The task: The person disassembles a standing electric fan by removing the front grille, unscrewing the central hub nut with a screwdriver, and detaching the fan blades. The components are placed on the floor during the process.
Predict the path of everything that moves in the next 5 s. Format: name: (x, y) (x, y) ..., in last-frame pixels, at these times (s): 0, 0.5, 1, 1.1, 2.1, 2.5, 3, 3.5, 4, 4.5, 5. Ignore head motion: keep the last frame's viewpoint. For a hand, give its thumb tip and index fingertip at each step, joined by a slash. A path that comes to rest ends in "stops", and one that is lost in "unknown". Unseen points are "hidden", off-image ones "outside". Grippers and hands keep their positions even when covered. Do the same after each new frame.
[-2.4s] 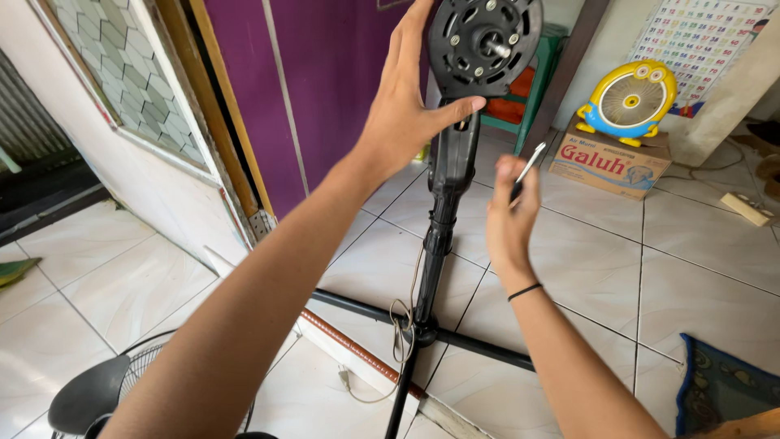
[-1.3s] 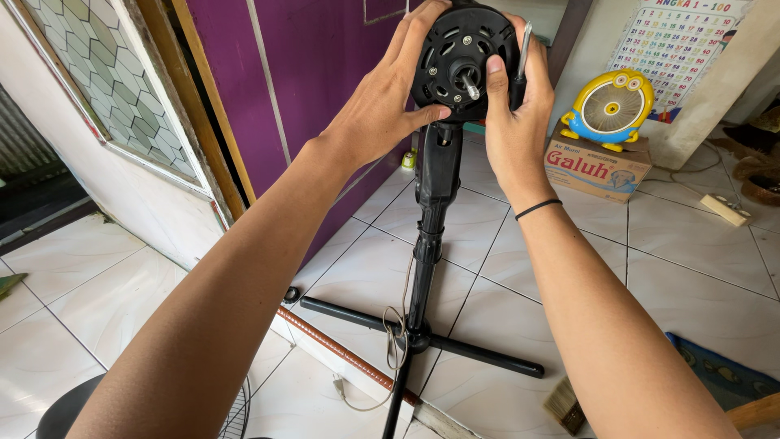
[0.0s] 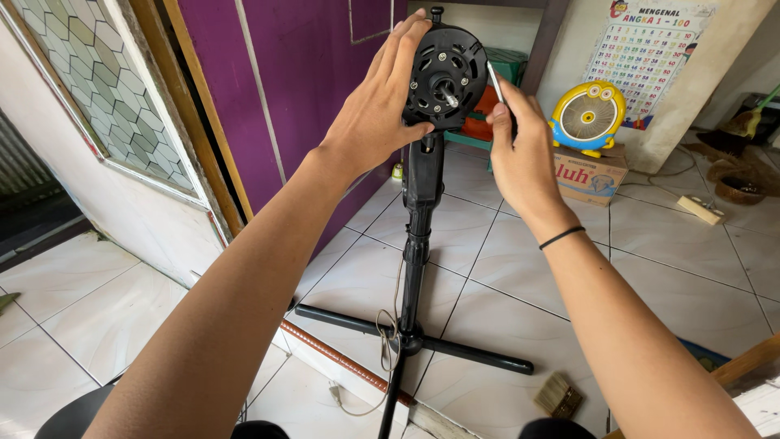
black-handled screwdriver: (505, 107) (500, 114) (501, 114) (501, 114) (486, 74) (481, 66) (465, 60) (466, 58) (466, 56) (471, 60) (476, 64)
right hand: (497, 103)/(495, 75) (483, 107)/(481, 75) (489, 118)/(482, 84) (490, 115)/(480, 86) (481, 79)/(471, 58) (476, 67)/(479, 70) (466, 61)/(487, 86) (466, 62)/(484, 80) (475, 67)/(483, 82) (483, 65)/(486, 55) (471, 78)/(461, 67)

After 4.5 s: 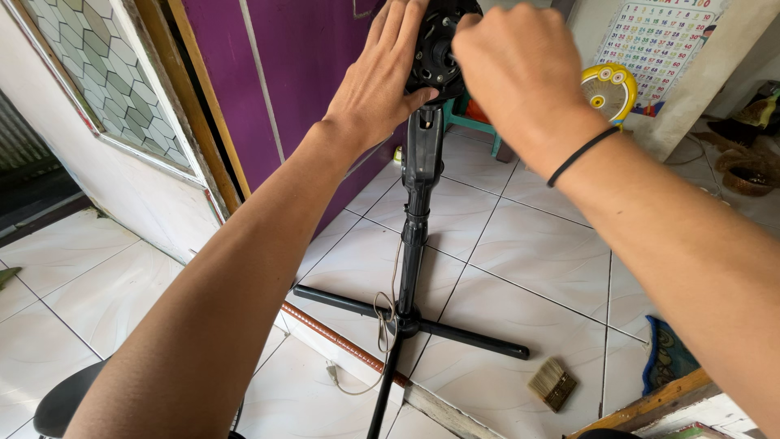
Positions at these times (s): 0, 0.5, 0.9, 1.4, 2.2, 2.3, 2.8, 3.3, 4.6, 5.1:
black-handled screwdriver: (469, 34) (474, 38) (488, 48) (483, 37) (492, 35) (487, 39) (492, 46) (491, 39) (494, 44) (495, 47)
left hand: (431, 98)/outside (428, 98)/outside (428, 96)/outside (428, 97)/outside (429, 96)/outside (429, 104)/(440, 3) (430, 103)/(444, 21) (430, 102)/(445, 21) (424, 92)/(448, 16) (425, 94)/outside
right hand: (481, 39)/(484, 28) (468, 53)/(458, 42) (491, 39)/(469, 37) (484, 25)/(487, 19) (494, 17)/(502, 44) (496, 11)/(517, 42) (497, 32)/(512, 58) (492, 25)/(511, 44) (495, 25)/(515, 54) (502, 32)/(516, 51)

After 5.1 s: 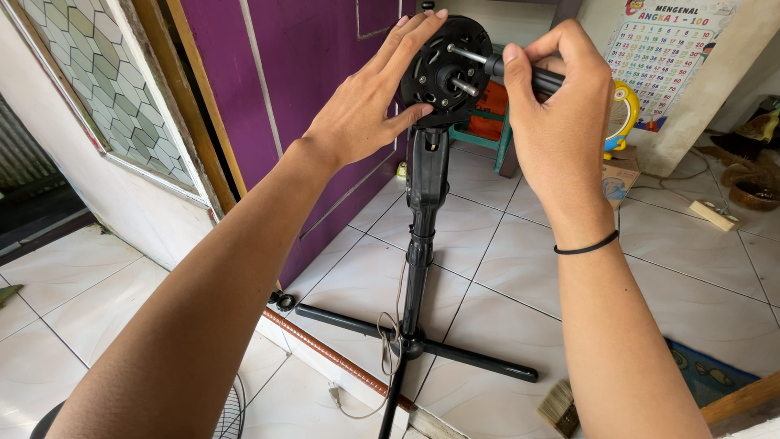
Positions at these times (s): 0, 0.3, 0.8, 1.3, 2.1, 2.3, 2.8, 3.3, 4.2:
left hand: (428, 113)/(438, 14) (434, 121)/(438, 15) (432, 121)/(437, 16) (433, 121)/(443, 21) (428, 119)/(448, 39) stops
right hand: (510, 53)/(525, 72) (503, 62)/(517, 78) (502, 59)/(518, 75) (501, 49)/(519, 72) (503, 48)/(525, 63) (505, 42)/(526, 55) (507, 67)/(529, 61) (505, 51)/(521, 62) (502, 61)/(518, 59)

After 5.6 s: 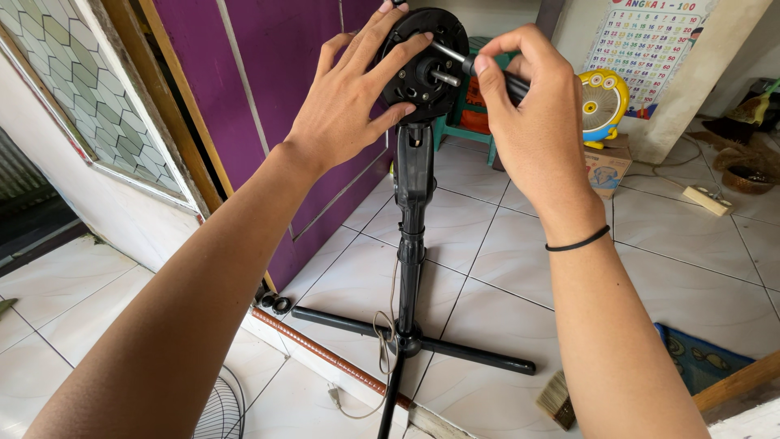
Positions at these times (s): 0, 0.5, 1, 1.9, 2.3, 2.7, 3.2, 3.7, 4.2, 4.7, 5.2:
black-handled screwdriver: (481, 71) (480, 71) (482, 68) (480, 56) (477, 53) (479, 53) (476, 48) (472, 49) (482, 47) stops
right hand: (476, 57)/(485, 62) (479, 56)/(487, 59) (468, 71)/(484, 60) (462, 41)/(476, 38) (449, 41)/(473, 32) (458, 40)/(477, 39) (458, 38)/(475, 30) (467, 22)/(472, 23) (468, 34)/(481, 28) (463, 46)/(479, 29) (464, 39)/(480, 38)

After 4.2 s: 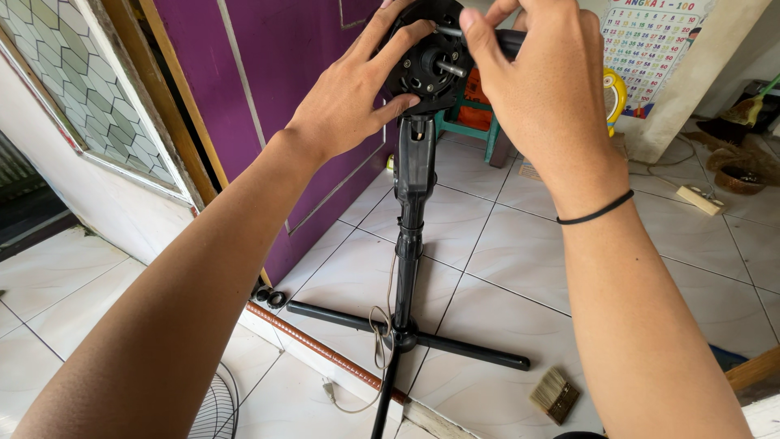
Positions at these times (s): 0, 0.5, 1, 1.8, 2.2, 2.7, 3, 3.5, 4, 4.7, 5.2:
black-handled screwdriver: (490, 38) (485, 37) (487, 39) (484, 39) (483, 48) (471, 49) (465, 46) (465, 46) (474, 45) (495, 87) (461, 124)
small silver screw: hidden hidden hidden hidden hidden hidden hidden hidden (440, 32) (456, 15) (441, 59)
left hand: (414, 106)/(430, 30) (412, 107)/(430, 27) (413, 108)/(430, 30) (411, 108)/(429, 30) (413, 108)/(431, 30) (414, 110)/(431, 26) (416, 109)/(426, 10) (418, 107)/(429, 7) (420, 107)/(430, 7) (434, 16)/(443, 11) (438, 47)/(444, 55)
right hand: (476, 24)/(490, 18) (471, 36)/(488, 18) (472, 29)/(489, 27) (469, 39)/(493, 21) (464, 23)/(489, 40) (472, 60)/(461, 21) (471, 65)/(449, 24) (472, 61)/(451, 31) (472, 47)/(443, 29) (495, 78)/(464, 22) (466, 127)/(450, 61)

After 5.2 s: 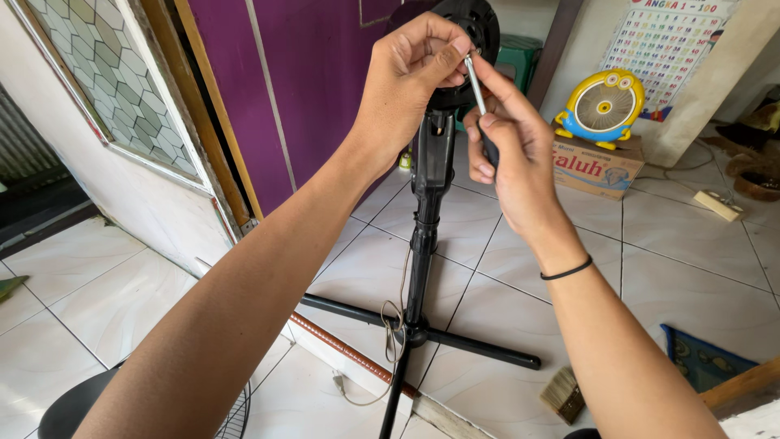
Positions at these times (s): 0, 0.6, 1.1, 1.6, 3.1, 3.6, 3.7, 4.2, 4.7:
black-handled screwdriver: (485, 119) (434, 158) (415, 182) (335, 214) (311, 258) (315, 260) (316, 260) (318, 261) (310, 265)
small silver screw: (468, 54) (422, 100) (374, 166) (308, 211) hidden hidden hidden hidden hidden
black plastic ring nut: (286, 292) (286, 292) (286, 292) (286, 292) (290, 281) (291, 280) (288, 280) (293, 273) (292, 272)
left hand: (465, 42)/(470, 50) (420, 100)/(427, 100) (374, 161)/(374, 166) (310, 205)/(311, 211) (292, 302)/(290, 277) (292, 299)/(290, 277) (294, 297)/(279, 269) (304, 280)/(282, 271) (278, 274)/(270, 272)
right hand: (489, 123)/(476, 56) (430, 155)/(430, 110) (384, 171)/(393, 166) (308, 214)/(311, 212) (297, 264)/(300, 264) (301, 265)/(304, 265) (303, 265)/(306, 266) (304, 266)/(308, 267) (298, 272)/(300, 271)

